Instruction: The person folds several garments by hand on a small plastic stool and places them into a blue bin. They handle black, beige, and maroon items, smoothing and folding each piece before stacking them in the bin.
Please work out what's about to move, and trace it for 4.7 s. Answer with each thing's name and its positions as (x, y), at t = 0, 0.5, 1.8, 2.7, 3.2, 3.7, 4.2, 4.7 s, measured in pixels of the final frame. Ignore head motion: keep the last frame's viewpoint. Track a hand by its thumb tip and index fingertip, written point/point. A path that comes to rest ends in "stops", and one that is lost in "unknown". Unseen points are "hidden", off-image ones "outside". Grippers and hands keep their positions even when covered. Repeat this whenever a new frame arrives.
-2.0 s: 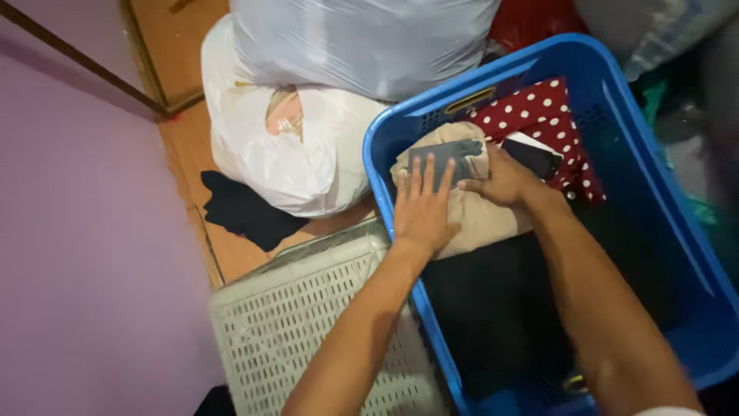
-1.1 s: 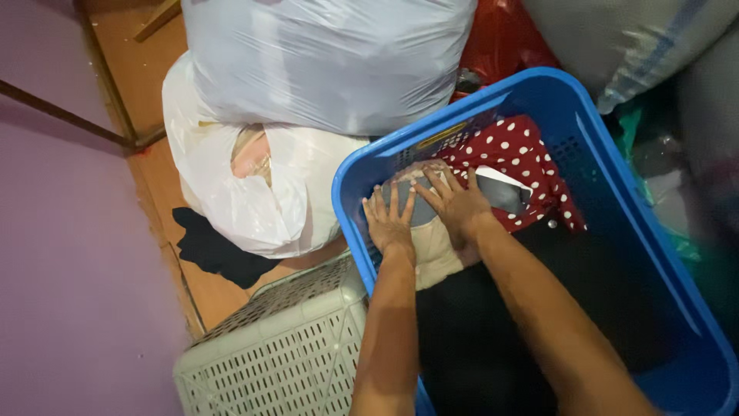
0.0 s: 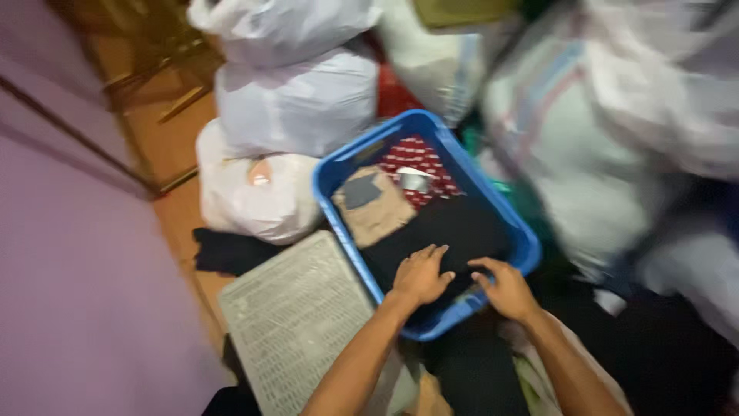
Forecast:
pale beige shirt: (566, 370) (579, 400) outside outside (567, 415) (567, 407) outside outside
left hand: (454, 275)/(445, 243) outside/(584, 402) outside (582, 381)/(589, 383) (558, 366)/(548, 368) (558, 360)/(566, 350) (566, 361)/(582, 345) (603, 415)/outside
right hand: (476, 277)/(475, 263) outside/(603, 403) outside outside/(577, 402) (604, 406)/(588, 380) outside/(613, 390) outside/(580, 391) outside/(571, 414)

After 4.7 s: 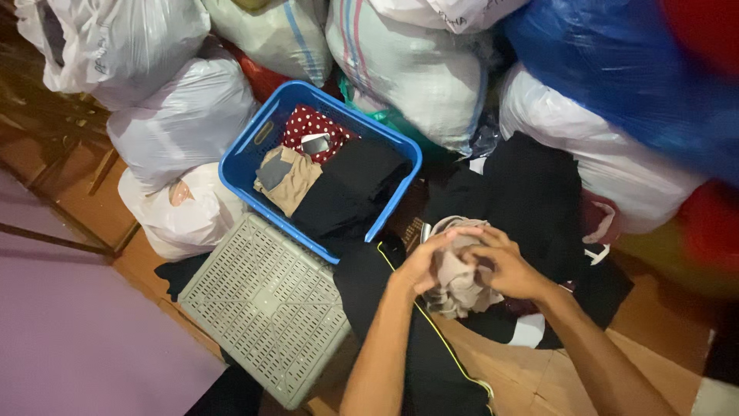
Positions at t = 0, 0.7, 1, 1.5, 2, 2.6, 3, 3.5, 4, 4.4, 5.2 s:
pale beige shirt: (462, 268) (460, 271) (461, 274) (452, 270) (379, 236) (224, 282) (194, 326) (234, 321) (242, 347) (253, 355) (245, 342)
left hand: (454, 235)/(477, 236) (445, 322)/(441, 282) (447, 286)/(459, 268) (439, 276)/(439, 241) (305, 209)/(303, 202) (86, 312)/(103, 297) (100, 371)/(153, 343) (183, 383)/(178, 361) (171, 413)/(181, 412) outside outside
right hand: (478, 276)/(460, 253) (480, 284)/(465, 250) (478, 291)/(451, 256) (463, 258)/(459, 249) (430, 218)/(431, 219) (250, 244)/(239, 247) (234, 254)/(230, 255) (262, 245)/(267, 252) (311, 296)/(317, 285) (321, 316)/(314, 305) (319, 250)/(322, 240)

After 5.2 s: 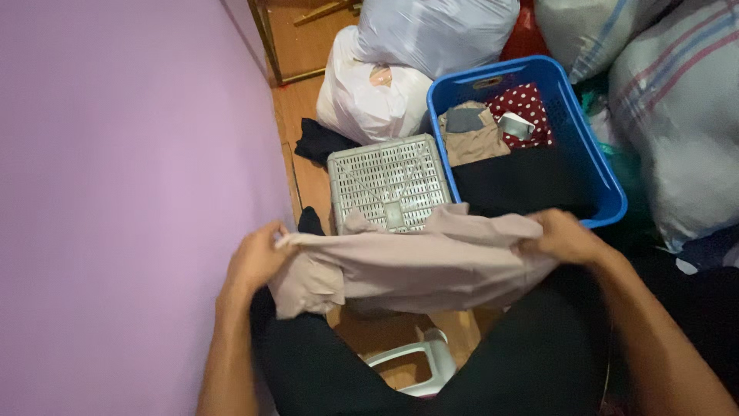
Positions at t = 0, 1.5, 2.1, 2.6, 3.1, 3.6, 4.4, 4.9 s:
pale beige shirt: (410, 266) (410, 235) (411, 240) (408, 224) (389, 224) (381, 267) (394, 226) (399, 215)
left hand: (293, 247)/(284, 241) (416, 355)/(407, 341) (397, 309)/(384, 312) (326, 260)/(329, 261) (268, 274)/(285, 253) (268, 286)/(296, 273) (250, 188)/(262, 176) (260, 200)/(278, 183)
right hand: (521, 250)/(523, 242) (439, 317)/(453, 308) (445, 305)/(445, 310) (492, 236)/(476, 230) (509, 242)/(493, 231) (476, 328)/(477, 336) (506, 135)/(494, 133) (519, 167)/(511, 164)

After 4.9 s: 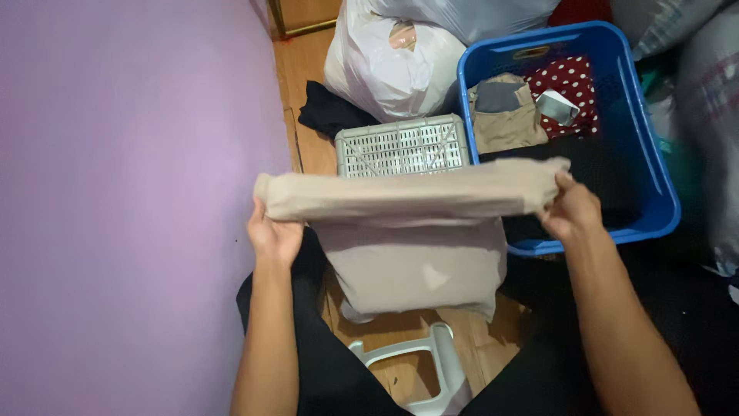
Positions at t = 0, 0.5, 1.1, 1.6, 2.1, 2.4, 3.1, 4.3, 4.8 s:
pale beige shirt: (413, 225) (404, 199) (414, 238) (420, 246) (414, 228) (411, 194) (412, 210) (420, 261) (420, 294)
left hand: (254, 198)/(276, 179) (252, 157)/(274, 142) (310, 237)/(309, 244) (371, 224)/(366, 183) (348, 180)/(346, 166) (350, 153)/(346, 149) (395, 237)/(389, 232) (431, 315)/(403, 273) (395, 313)/(388, 296)
right hand: (562, 177)/(552, 172) (551, 112)/(538, 104) (532, 211)/(557, 196) (470, 205)/(457, 181) (476, 164)/(474, 162) (495, 155)/(498, 150) (449, 207)/(428, 172) (444, 287)/(441, 257) (456, 289)/(454, 261)

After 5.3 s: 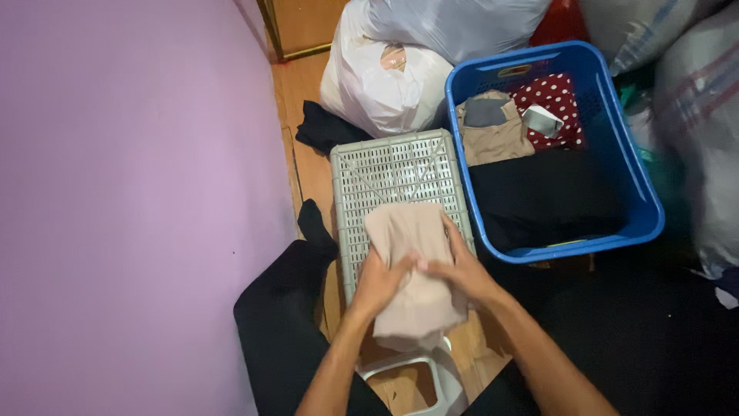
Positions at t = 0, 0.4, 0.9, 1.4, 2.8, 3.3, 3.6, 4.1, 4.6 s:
pale beige shirt: (416, 272) (411, 263) (419, 283) (416, 275) (466, 264) (593, 109) (563, 108) (543, 125) (543, 125)
left hand: (414, 258)/(395, 237) (406, 274)/(377, 257) (416, 279)/(421, 268) (398, 257)/(404, 238) (415, 225)/(414, 231) (535, 211)/(512, 182) (538, 228)/(525, 191) (535, 230)/(518, 201) outside
right hand: (423, 267)/(440, 213) (421, 263)/(439, 245) (432, 262)/(423, 264) (435, 255)/(425, 235) (469, 250)/(462, 239) (610, 109)/(613, 85) (525, 138)/(541, 107) (573, 177)/(578, 156) (733, 372)/(705, 354)

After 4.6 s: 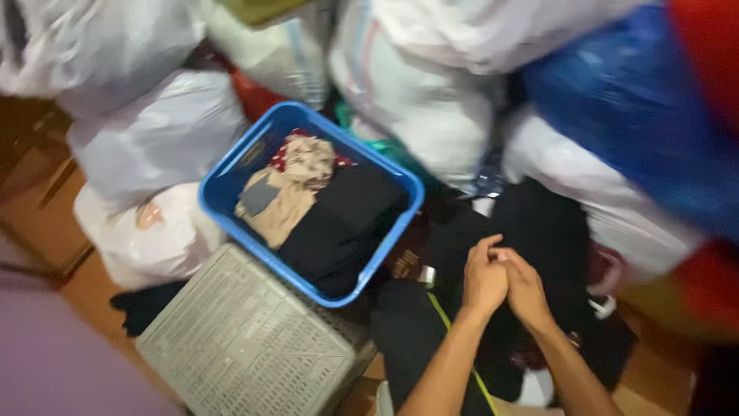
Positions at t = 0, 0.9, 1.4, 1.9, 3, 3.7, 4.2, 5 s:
black garment: (543, 237) (537, 267) (543, 313) (481, 291) outside outside outside (243, 370)
left hand: (504, 256)/(497, 235) (519, 303)/(506, 307) (519, 304)/(494, 287) (473, 285)/(455, 284) outside outside outside (147, 364)/(151, 354)
right hand: (502, 258)/(487, 256) (532, 290)/(544, 285) (551, 353)/(556, 349) (482, 315)/(474, 301) (327, 390)/(324, 381) (366, 360)/(348, 353) (365, 398)/(361, 408) (272, 253)/(274, 249)

